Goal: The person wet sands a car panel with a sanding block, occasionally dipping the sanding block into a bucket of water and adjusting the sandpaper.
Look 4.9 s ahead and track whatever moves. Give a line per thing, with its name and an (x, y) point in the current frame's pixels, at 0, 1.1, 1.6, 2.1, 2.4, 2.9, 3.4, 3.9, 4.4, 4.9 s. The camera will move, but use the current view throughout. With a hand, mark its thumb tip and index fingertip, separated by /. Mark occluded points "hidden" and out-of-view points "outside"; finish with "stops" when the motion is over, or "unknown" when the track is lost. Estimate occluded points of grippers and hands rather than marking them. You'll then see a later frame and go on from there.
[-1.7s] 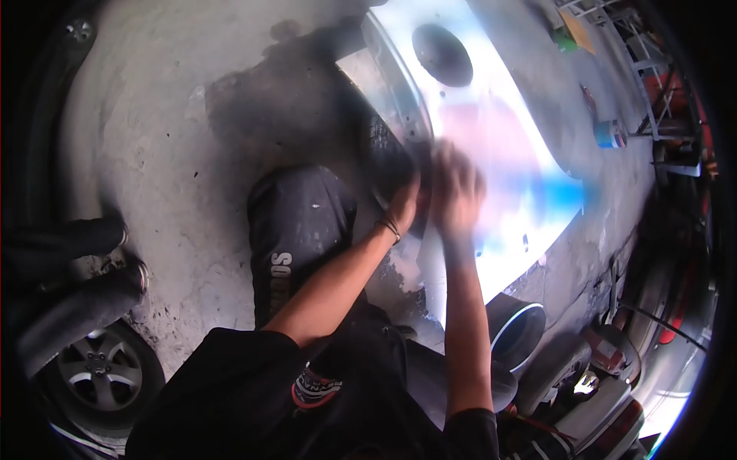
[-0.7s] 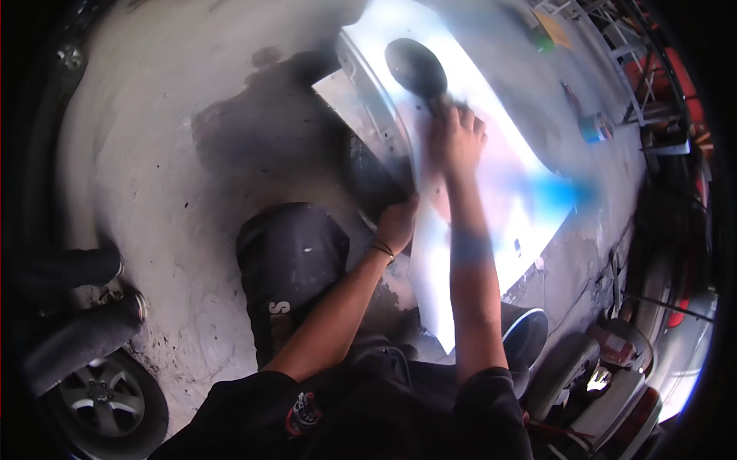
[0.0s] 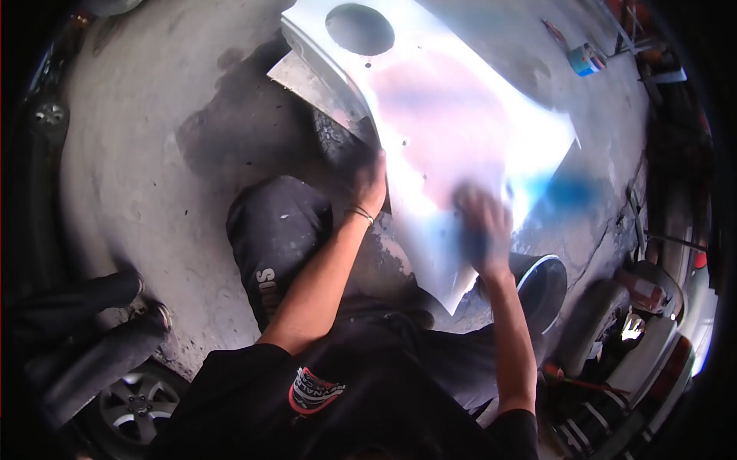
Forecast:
tan sanding block: (468, 197) (499, 194) (480, 182) (493, 232) (434, 139) (411, 145) (394, 128) (393, 157) (378, 116) (378, 114)
left hand: (381, 151)/(385, 161) (377, 148)/(384, 173) (378, 148)/(386, 164) (380, 150)/(387, 166) (379, 149)/(384, 169) (379, 150)/(384, 168) (381, 151)/(391, 166) (359, 147)/(385, 149) (384, 166)/(390, 173) (393, 164)/(400, 162)
right hand: (464, 204)/(464, 185) (503, 218)/(507, 196) (492, 194)/(490, 170) (495, 237)/(491, 216) (446, 175)/(444, 146) (431, 176)/(422, 149) (412, 158)/(401, 137) (406, 189)/(397, 163) (390, 143)/(380, 118) (384, 127)/(375, 105)

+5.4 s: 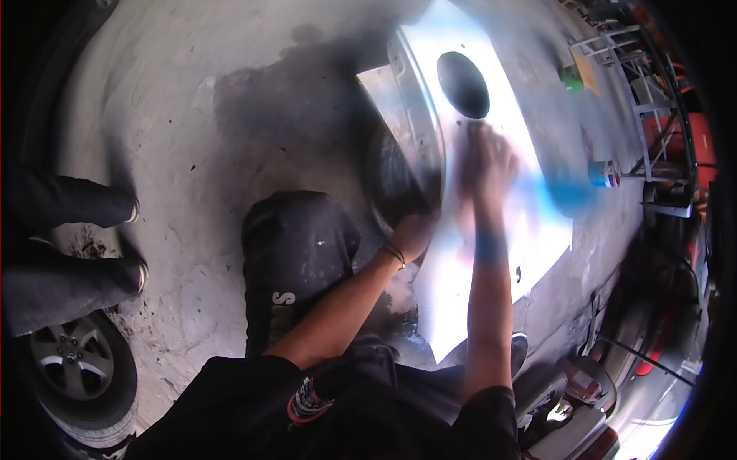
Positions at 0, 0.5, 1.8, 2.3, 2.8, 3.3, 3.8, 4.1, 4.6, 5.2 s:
tan sanding block: (477, 132) (507, 131) (480, 286) (525, 278) (543, 281) (520, 281) (521, 278) (521, 273) (525, 270) (530, 276)
dark sandpaper piece: hidden hidden (474, 281) (510, 282) (496, 255) (513, 276) (514, 273) (514, 270) (520, 267) (525, 272)
left hand: (437, 219)/(436, 222) (437, 214)/(443, 201) (495, 246)/(492, 272) (515, 290)/(519, 277) (502, 254)/(498, 241) (516, 268)/(527, 254) (517, 270)/(526, 254) (519, 267)/(527, 249) (524, 276)/(531, 249) (528, 283)/(533, 251)
right hand: (479, 152)/(483, 131) (505, 136)/(504, 126) (492, 307)/(491, 295) (518, 290)/(524, 274) (529, 296)/(540, 290) (503, 295)/(524, 288) (501, 294)/(521, 286) (503, 290)/(524, 279) (505, 288)/(525, 276) (513, 293)/(535, 282)

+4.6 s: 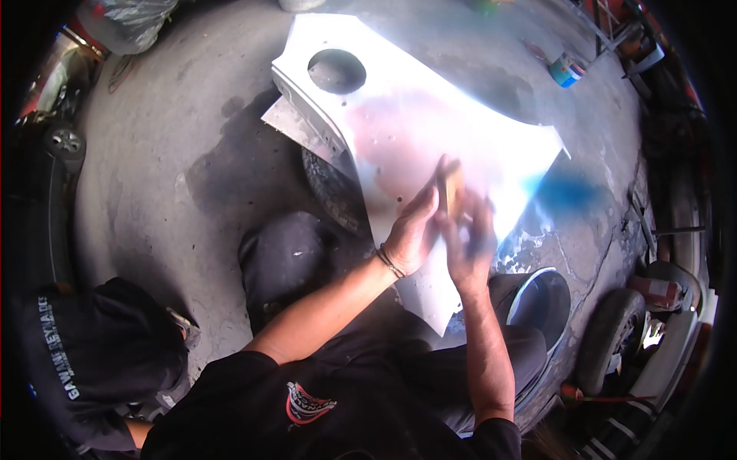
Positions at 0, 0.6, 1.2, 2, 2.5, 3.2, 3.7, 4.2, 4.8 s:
tan sanding block: (451, 186) (460, 189) (456, 199) (476, 226) (475, 242) (479, 243) (477, 221) (423, 199) (454, 254)
left hand: (435, 190)/(450, 163) (447, 196)/(455, 165) (451, 211)/(455, 170) (362, 170)/(375, 194) (361, 169)/(379, 187) (361, 169)/(378, 188) (361, 172)/(371, 198) stops
right hand: (444, 217)/(463, 194) (454, 218)/(476, 193) (447, 229)/(466, 206) (479, 249)/(478, 233) (481, 250)/(486, 240) (486, 247)/(492, 240) (478, 258)/(481, 241) (446, 228)/(438, 211) (461, 260)/(457, 245)

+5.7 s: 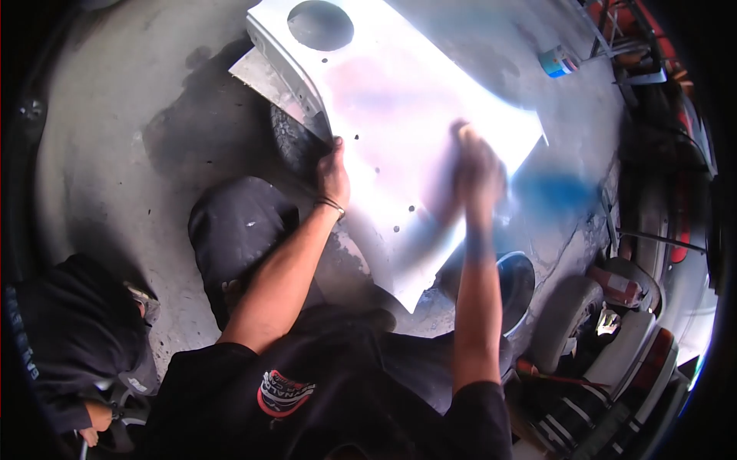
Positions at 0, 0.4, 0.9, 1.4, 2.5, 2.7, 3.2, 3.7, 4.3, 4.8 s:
tan sanding block: (466, 137) (451, 124) (454, 91) (472, 122) (466, 112) (471, 165) (437, 109) (410, 49) (376, 45) (354, 76)
left hand: (336, 139)/(342, 165) (338, 137)/(345, 143) (339, 137)/(346, 163) (340, 134)/(345, 156) (343, 139)/(347, 163) (340, 138)/(340, 165) (344, 139)/(344, 162) (342, 142)/(349, 161) stops
right hand: (471, 155)/(473, 142) (460, 137)/(459, 124) (458, 111)/(456, 100) (472, 139)/(476, 128) (474, 139)/(479, 122) (473, 176)/(475, 155) (451, 116)/(443, 97) (400, 53)/(404, 40) (367, 62)/(367, 45) (350, 84)/(345, 67)

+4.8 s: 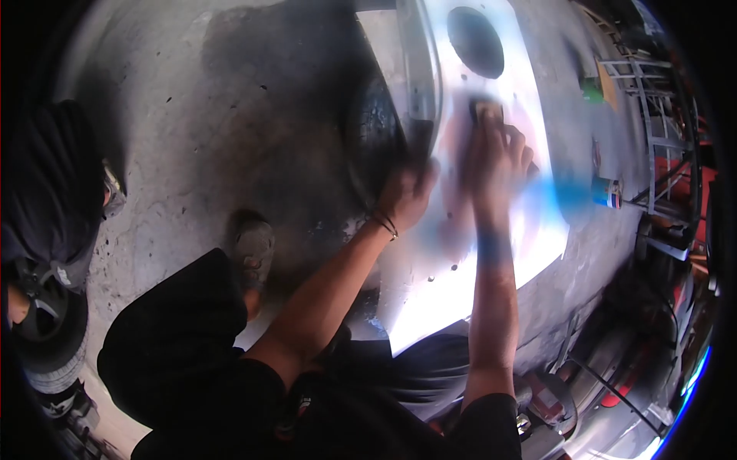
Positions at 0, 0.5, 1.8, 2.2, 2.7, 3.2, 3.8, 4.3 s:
tan sanding block: (488, 115) (518, 99) (482, 96) (460, 108) (453, 64) (450, 82) (461, 111) (455, 127)
left hand: (437, 171)/(429, 187) (436, 169)/(426, 190) (436, 171)/(433, 188) (429, 178)/(434, 169) (421, 170)/(424, 175) (415, 164)/(424, 179) (423, 193)/(428, 194) (412, 204)/(415, 205)
right hand: (480, 119)/(486, 101) (503, 100)/(509, 86) (467, 111)/(474, 93) (452, 117)/(459, 100) (454, 86)/(460, 70) (447, 112)/(452, 93) (463, 129)/(469, 111) (456, 152)/(461, 131)

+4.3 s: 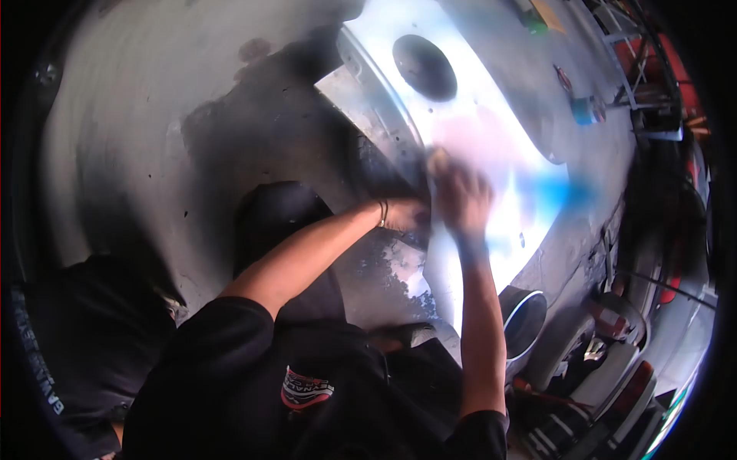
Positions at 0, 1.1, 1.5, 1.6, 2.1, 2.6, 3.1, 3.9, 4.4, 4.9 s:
tan sanding block: (439, 161) (450, 119) (482, 115) (459, 126) (451, 117) (456, 129) (459, 129) (513, 211) (525, 215) (520, 241)
left hand: (430, 229)/(432, 227) (442, 230)/(420, 226) (443, 231)/(429, 230) (445, 226)/(438, 222) (444, 232)/(441, 226) (446, 229)/(439, 224) (448, 230)/(442, 226) (446, 231)/(443, 226) (445, 230)/(444, 227) (443, 231)/(449, 222)
right hand: (447, 180)/(445, 164) (451, 130)/(460, 112) (471, 134)/(474, 115) (462, 149)/(463, 125) (456, 145)/(454, 122) (461, 162)/(463, 144) (466, 161)/(468, 146) (508, 219)/(517, 209) (516, 228)/(525, 220) (510, 250)/(519, 243)

